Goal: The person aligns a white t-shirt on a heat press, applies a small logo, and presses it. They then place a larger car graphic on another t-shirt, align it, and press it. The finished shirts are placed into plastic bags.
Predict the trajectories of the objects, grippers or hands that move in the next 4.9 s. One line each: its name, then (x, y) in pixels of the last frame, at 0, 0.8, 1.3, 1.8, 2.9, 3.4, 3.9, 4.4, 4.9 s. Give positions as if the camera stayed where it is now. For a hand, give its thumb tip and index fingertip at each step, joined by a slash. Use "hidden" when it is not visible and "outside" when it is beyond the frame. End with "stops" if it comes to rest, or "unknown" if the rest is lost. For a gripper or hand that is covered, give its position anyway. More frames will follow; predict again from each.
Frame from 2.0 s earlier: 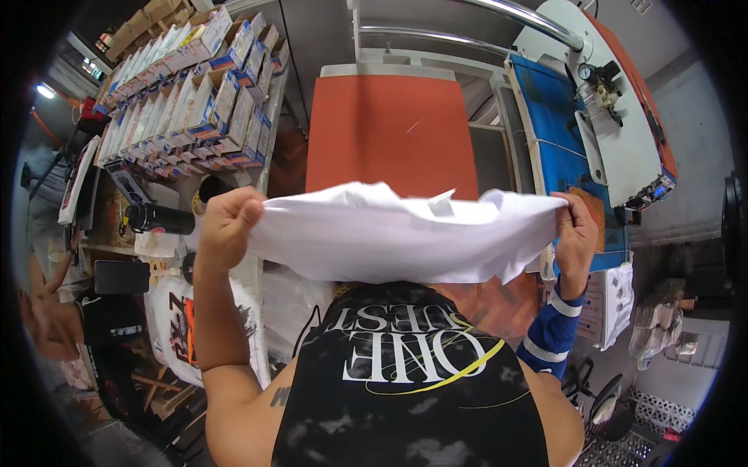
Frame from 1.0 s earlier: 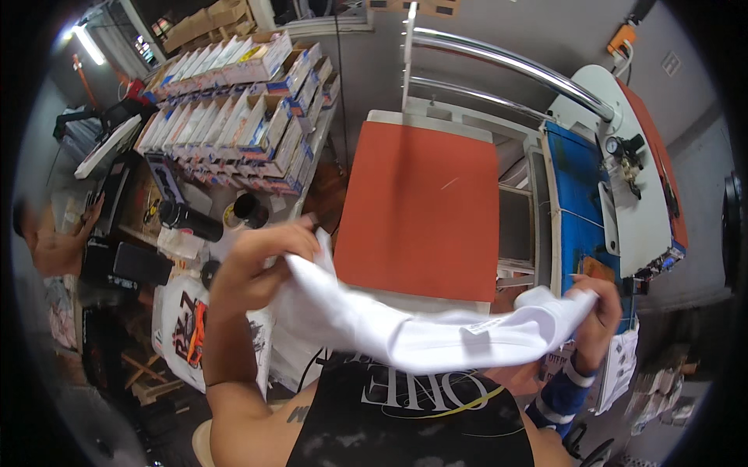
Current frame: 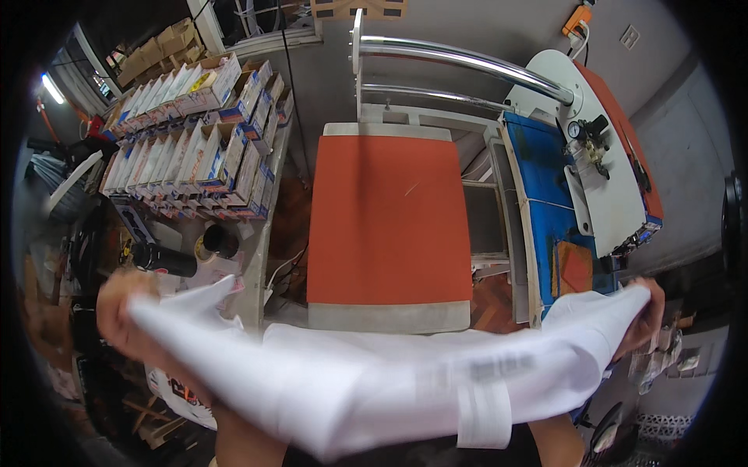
white t-shirt: (386, 379) (388, 236) (388, 234) (386, 234) (386, 236) (389, 243) (385, 246) (388, 239) (388, 233)
left hand: (130, 288)/(137, 278) (307, 124)/(309, 132) (354, 147)/(344, 135) (305, 141)/(303, 147) (296, 294)/(299, 295) (293, 311)/(300, 312) (293, 292)/(298, 292) (293, 292)/(297, 293) (295, 299)/(300, 303)
right hand: (641, 287)/(636, 276) (473, 138)/(475, 142) (416, 147)/(427, 135) (466, 156)/(465, 157) (477, 292)/(477, 297) (478, 309)/(474, 307) (480, 289)/(473, 289) (481, 294)/(480, 292) (478, 296)/(471, 297)

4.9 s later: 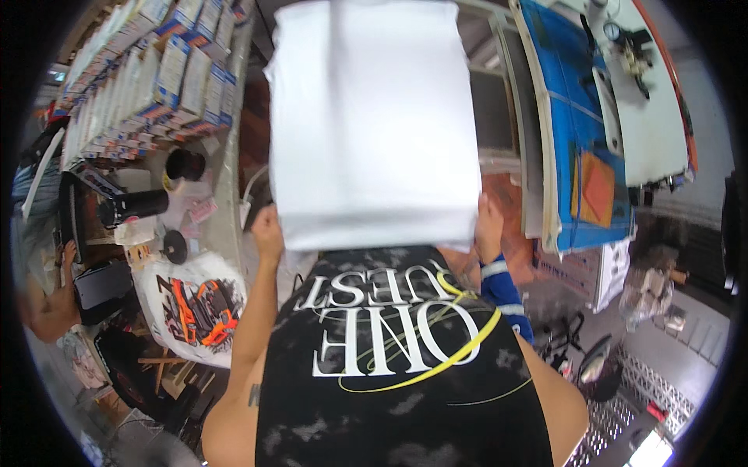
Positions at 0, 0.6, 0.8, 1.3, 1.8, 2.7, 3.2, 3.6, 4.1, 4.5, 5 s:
white t-shirt: (374, 123) (373, 122) (376, 123) (375, 124) (373, 120) (378, 138) (373, 126) (377, 127) (380, 121) stops
left hand: (272, 210)/(279, 213) (285, 38)/(285, 41) (286, 40)/(300, 44) (272, 41)/(274, 47) (354, 25)/(355, 22) (277, 206)/(281, 207) (267, 205)/(273, 197) (282, 203)/(288, 199) (240, 272)/(218, 280) (252, 271)/(234, 275) (235, 283)/(235, 284)
right hand: (482, 198)/(474, 198) (459, 29)/(446, 35) (454, 40)/(441, 44) (470, 42)/(469, 51) (380, 23)/(387, 20) (482, 188)/(474, 192) (486, 196)/(479, 194) (490, 192)/(484, 195) (486, 152)/(490, 150) (447, 149)/(451, 141) (441, 155)/(445, 148)

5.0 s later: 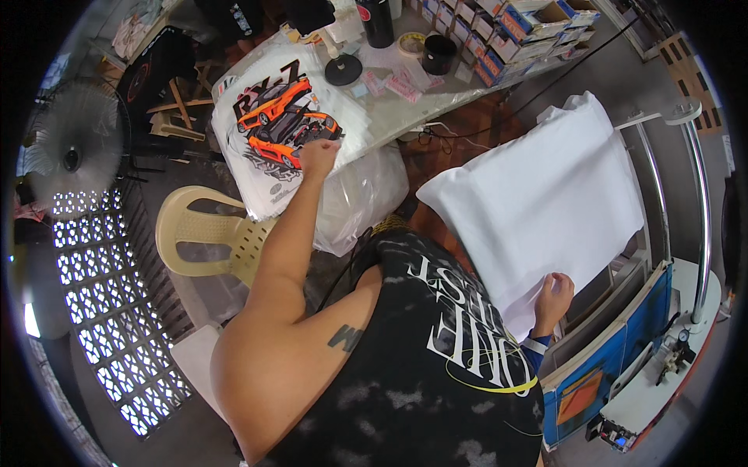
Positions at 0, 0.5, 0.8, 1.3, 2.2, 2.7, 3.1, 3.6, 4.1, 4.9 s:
orange car graphic transfer sheet: (280, 126) (279, 114) (270, 103) (533, 127) (562, 189) (554, 211) (553, 210) (555, 230) (563, 219) (563, 221)
black-handled scissors: hidden hidden hidden (669, 389) (523, 337) (480, 308) (482, 300) (499, 298) (494, 300) (488, 301)
left hand: (337, 147)/(334, 148) (263, 109)/(261, 112) (285, 100)/(292, 94) (563, 4)/outside (533, 205)/(550, 190) (506, 262)/(514, 263) (507, 267)/(516, 266) (503, 282)/(512, 288) (518, 270)/(525, 273) (517, 269)/(525, 273)
right hand: (549, 276)/(555, 276) (648, 336)/(651, 334) (670, 406)/(669, 410) (664, 405)/(663, 405) (518, 341)/(531, 328) (475, 313)/(476, 303) (476, 302)/(478, 295) (494, 298)/(493, 292) (487, 306)/(483, 295) (479, 303)/(481, 296)

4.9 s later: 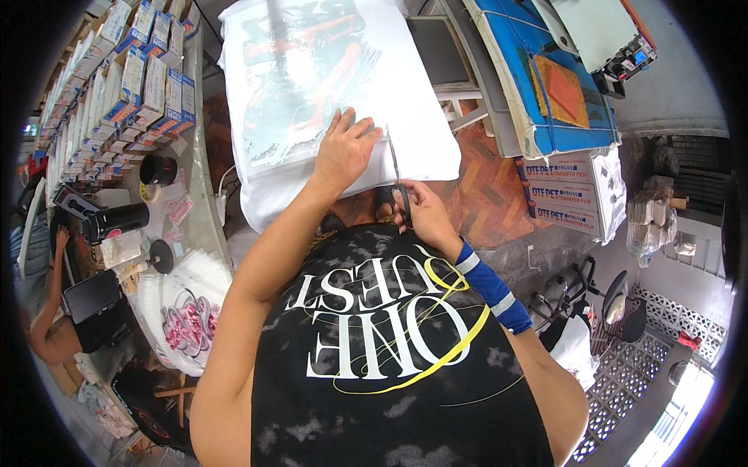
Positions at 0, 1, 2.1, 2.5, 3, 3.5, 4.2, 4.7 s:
orange car graphic transfer sheet: (310, 84) (315, 124) (314, 139) (317, 145) (323, 157) (323, 160) (306, 124) (305, 128)
black-handled scissors: (399, 181) (400, 148) (407, 131) (405, 130) (402, 131) (403, 123) (416, 107) (381, 101)
left hand: (369, 140)/(378, 131) (387, 175)/(396, 166) (343, 229)/(355, 222) (338, 238)/(352, 229) (352, 249)/(366, 238) (355, 252)/(368, 243) (374, 138)/(357, 106) (293, 235)/(291, 236)
right hand: (393, 194)/(393, 186) (398, 151)/(392, 146) (404, 137)/(401, 137) (401, 136)/(398, 135) (395, 131)/(392, 128) (400, 123)/(392, 117) (414, 100)/(410, 102) (384, 123)/(388, 82)

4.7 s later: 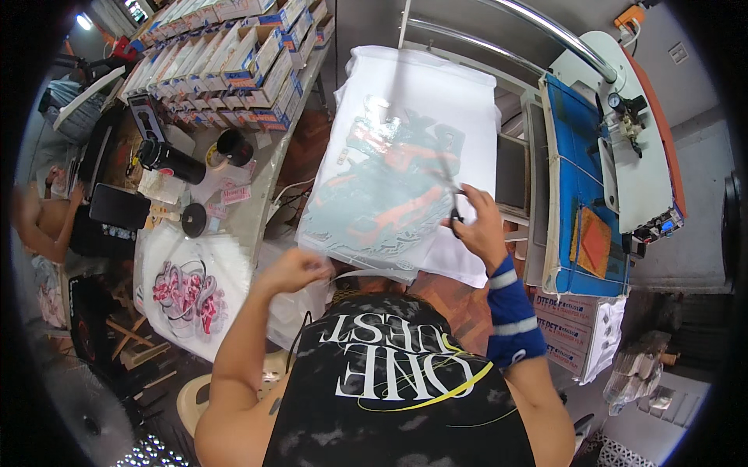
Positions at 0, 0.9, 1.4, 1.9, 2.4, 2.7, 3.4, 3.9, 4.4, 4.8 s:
orange car graphic transfer sheet: (383, 193) (387, 152) (387, 158) (387, 161) (390, 168) (388, 179) (392, 215) (387, 226) (381, 231) (365, 179)
black-handled scissors: (452, 201) (459, 274) (432, 276) (433, 275) (437, 268) (439, 259) (451, 229) (454, 224) (456, 215) (474, 208)
left hand: (328, 273)/(325, 272) (402, 193)/(407, 161) (413, 237)/(423, 233) (415, 237)/(423, 234) (419, 241)/(430, 237) (418, 254)/(430, 248) (418, 288)/(428, 284) (406, 306)/(420, 302) (389, 315)/(406, 312) (381, 223)/(377, 181)
right hand: (447, 219)/(465, 187) (448, 283)/(457, 268) (422, 288)/(426, 276) (419, 287)/(424, 274) (423, 272)/(426, 261) (429, 260)/(428, 250) (443, 221)/(435, 220) (445, 214)/(441, 219) (446, 207)/(444, 212) (463, 206)/(462, 204)

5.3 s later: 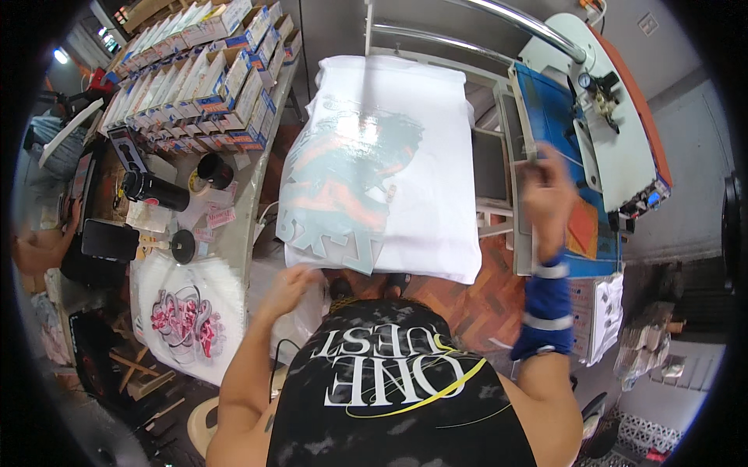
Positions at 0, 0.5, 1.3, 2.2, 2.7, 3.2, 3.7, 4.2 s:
orange car graphic transfer sheet: (347, 187) (345, 182) (394, 165) (397, 158) (393, 148) (394, 144) stops
black-handled scissors: (532, 169) (658, 141) (651, 127) stops
left hand: (311, 278)/(315, 285) (280, 226)/(278, 205) (331, 88)/(331, 83) (387, 84)/(391, 82) (343, 80)/(337, 67) (347, 191)/(344, 168) (337, 190)/(338, 170) (338, 193)/(338, 173)
right hand: (532, 169)/(537, 145) (662, 144)/(665, 139) (441, 188)/(443, 197) (415, 205)/(432, 178) (425, 204)/(441, 180) (429, 203)/(442, 180) (432, 207)/(442, 188) (433, 211)/(443, 192)

